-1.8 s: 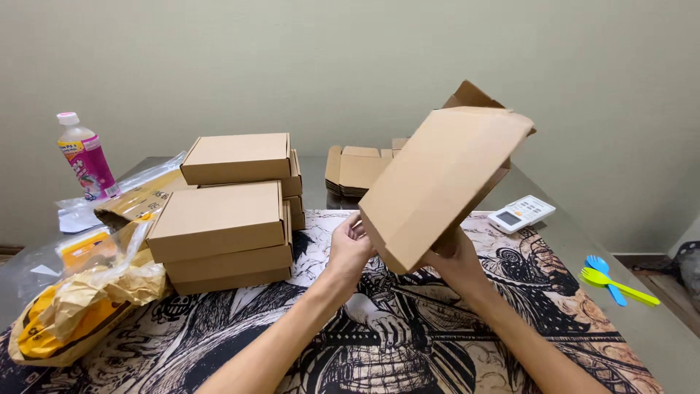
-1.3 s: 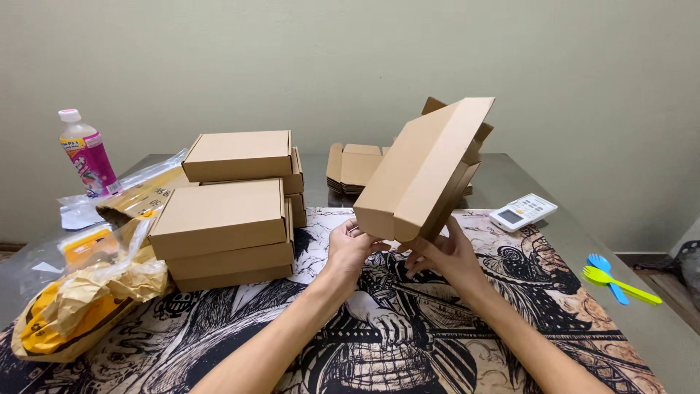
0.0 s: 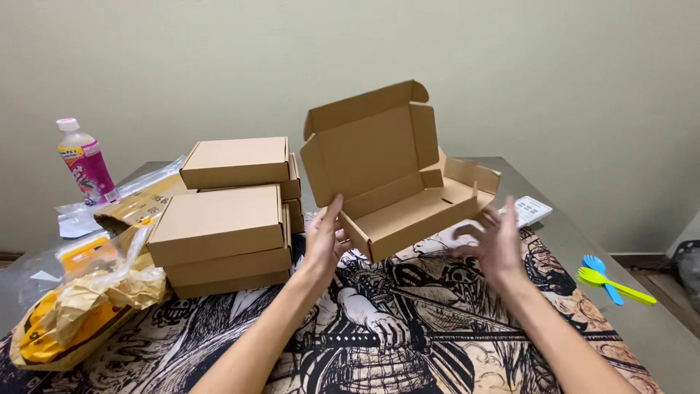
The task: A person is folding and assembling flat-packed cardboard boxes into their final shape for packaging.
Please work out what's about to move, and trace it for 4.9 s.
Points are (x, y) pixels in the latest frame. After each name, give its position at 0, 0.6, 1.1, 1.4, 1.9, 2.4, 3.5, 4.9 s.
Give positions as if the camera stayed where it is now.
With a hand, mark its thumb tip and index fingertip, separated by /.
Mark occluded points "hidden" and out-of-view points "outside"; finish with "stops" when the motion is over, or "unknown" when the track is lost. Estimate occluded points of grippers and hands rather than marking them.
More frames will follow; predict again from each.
brown cardboard mailer box: (394, 192) (404, 202) (401, 179) (409, 187) (419, 201) (429, 189) (423, 188) (491, 248)
left hand: (340, 196)/(347, 204) (346, 200)/(349, 215) (315, 180)/(348, 196) (352, 192)/(353, 197) (378, 213)/(371, 187) (390, 215)/(382, 185) (401, 245)/(401, 246) (420, 279)/(419, 231)
right hand: (516, 198)/(469, 206) (488, 197)/(466, 199) (477, 209)/(460, 217) (459, 232)/(452, 216) (444, 259)/(445, 209) (467, 209)/(458, 209) (438, 217)/(431, 216) (431, 233)/(429, 229)

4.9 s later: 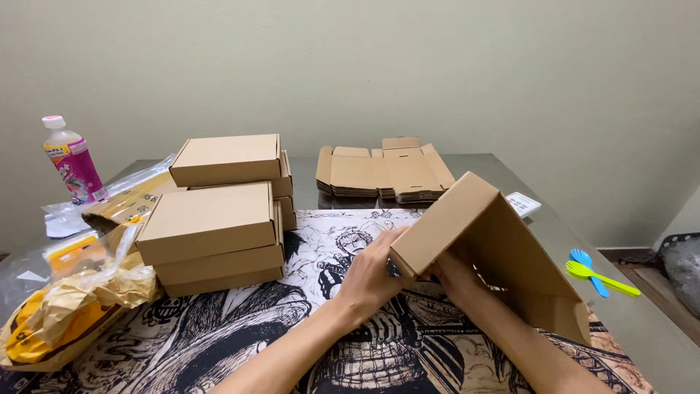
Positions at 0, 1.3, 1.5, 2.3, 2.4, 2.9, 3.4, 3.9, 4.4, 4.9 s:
brown cardboard mailer box: (481, 243) (432, 190) (404, 187) (394, 187) (391, 191) (410, 207) (404, 199) (397, 191) (429, 201) (419, 198)
left hand: (412, 275)/(411, 228) (409, 256)/(393, 242) (395, 251)/(388, 236) (404, 247)/(387, 233) (409, 248)/(392, 230) (370, 237)/(343, 195) (366, 231)/(334, 203) (362, 224)/(340, 203) (402, 263)/(363, 178) (393, 246)/(356, 185)
right hand: (423, 230)/(421, 225) (421, 224)/(417, 224) (417, 224)/(411, 221) (416, 216)/(413, 212) (420, 214)/(418, 213) (448, 203)/(445, 209) (452, 195)/(442, 211) (458, 197)/(446, 188) (462, 219)/(472, 191) (470, 194)/(460, 200)

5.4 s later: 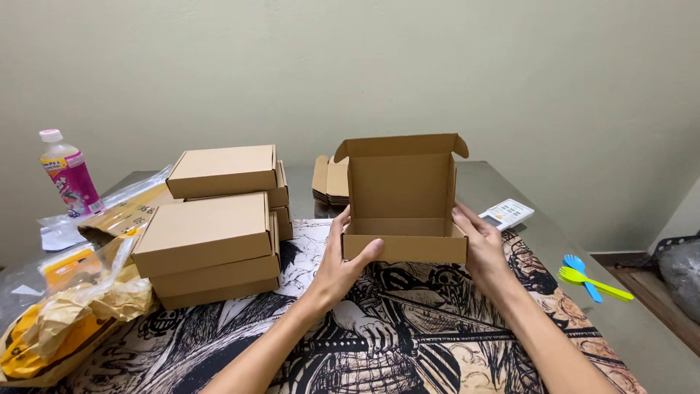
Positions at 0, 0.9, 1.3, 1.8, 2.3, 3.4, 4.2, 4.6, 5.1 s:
brown cardboard mailer box: (402, 210) (403, 226) (391, 240) (383, 246) (383, 248) (395, 244) (390, 243) (387, 242) (393, 239)
left hand: (384, 242)/(349, 205) (378, 233)/(347, 216) (360, 222)/(336, 213) (351, 217)/(331, 203) (345, 216)/(329, 197) (360, 217)/(342, 186) (360, 219)/(340, 209) (352, 214)/(342, 215) (314, 209)/(336, 213)
right hand: (451, 212)/(455, 200) (451, 215)/(441, 218) (466, 208)/(453, 207) (450, 218)/(441, 212) (447, 225)/(435, 220) (459, 205)/(440, 208) (445, 209)/(434, 207) (440, 215)/(432, 209) (431, 226)/(435, 206)

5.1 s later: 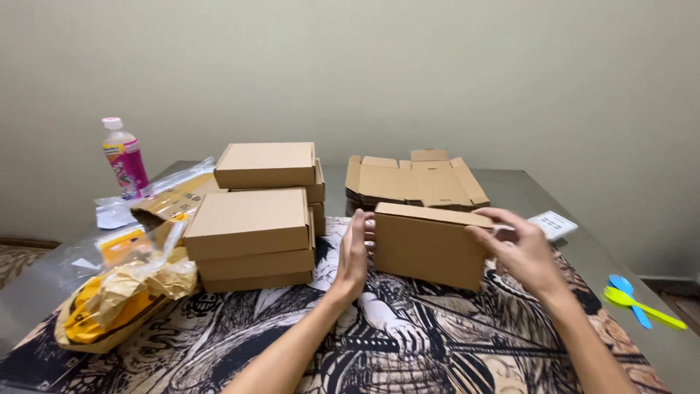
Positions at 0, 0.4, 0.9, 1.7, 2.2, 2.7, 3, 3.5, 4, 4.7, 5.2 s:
brown cardboard mailer box: (430, 245) (332, 167) (260, 189) (254, 196) stops
flat cardboard box blank: (413, 182) (413, 182) (413, 182) (413, 182) (413, 182) (392, 169) (390, 168) (391, 122) (486, 188) (425, 284) (426, 286)
left hand: (355, 209)/(374, 215) (364, 214)/(390, 226) (379, 233)/(397, 238) (386, 224)/(399, 236) (386, 224)/(398, 237) (385, 225)/(396, 239) (384, 226)/(396, 239) (384, 225)/(397, 237) (365, 218)/(384, 226) (384, 241)/(370, 230) (457, 300)/(448, 268)
right hand: (473, 236)/(477, 216) (381, 201)/(390, 161) (303, 209)/(303, 180) (393, 193)/(397, 182) (432, 202)/(432, 205) (433, 203)/(430, 206) (438, 206)/(433, 204) (481, 122)/(463, 110) (549, 54)/(539, 63) (449, 217)/(442, 217) (447, 225)/(444, 227)

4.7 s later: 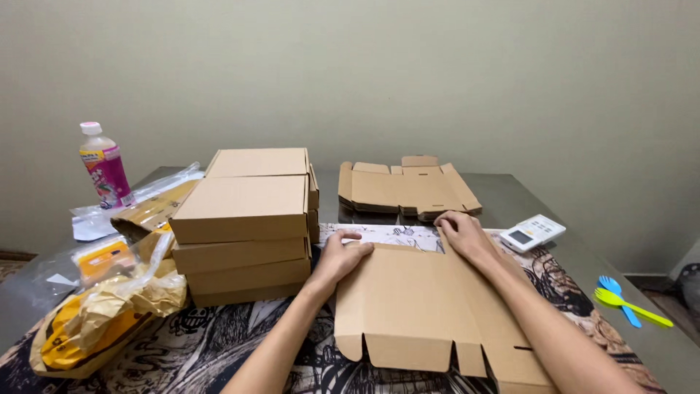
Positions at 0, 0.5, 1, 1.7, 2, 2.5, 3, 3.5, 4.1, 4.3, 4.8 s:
flat cardboard box blank: (437, 304) (447, 310) (445, 312) (421, 307) (428, 307) (431, 308) (434, 305) (439, 308) (433, 304) stops
left hand: (377, 247)/(362, 236) (457, 309)/(444, 276) (458, 310)/(448, 275) (451, 310)/(437, 269) (453, 310)/(439, 271) (481, 329)/(452, 276) (509, 351)/(470, 279) (497, 386)/(483, 290) (506, 381)/(486, 289) (504, 378)/(482, 287) (500, 377)/(481, 289)
right hand: (441, 221)/(434, 222) (439, 230)/(436, 232) (453, 238)/(453, 233) (434, 236)/(432, 233) (448, 257)/(444, 247) (466, 286)/(471, 260) (491, 326)/(494, 289) (498, 383)/(502, 301) (453, 259)/(452, 241) (436, 254)/(455, 241) (439, 253)/(439, 237)

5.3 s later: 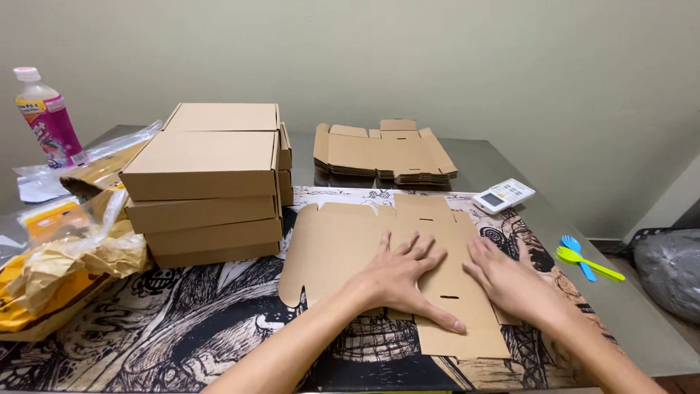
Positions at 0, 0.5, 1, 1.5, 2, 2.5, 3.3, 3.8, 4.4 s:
flat cardboard box blank: (396, 263) (405, 260) (406, 257) (411, 257) (415, 254) stops
left hand: (459, 329)/(447, 248) (472, 324)/(456, 246) (465, 326)/(446, 278) (424, 328)/(421, 275) (361, 296)/(361, 245) (355, 279)/(360, 240) (337, 279)/(335, 237) stops
right hand: (465, 268)/(470, 241) (481, 310)/(475, 268) (385, 231)/(385, 221) (363, 223)/(368, 218) (365, 222)/(364, 211) (330, 212)/(318, 204) (342, 221)/(335, 199) (353, 280)/(352, 210) (352, 290)/(350, 219)

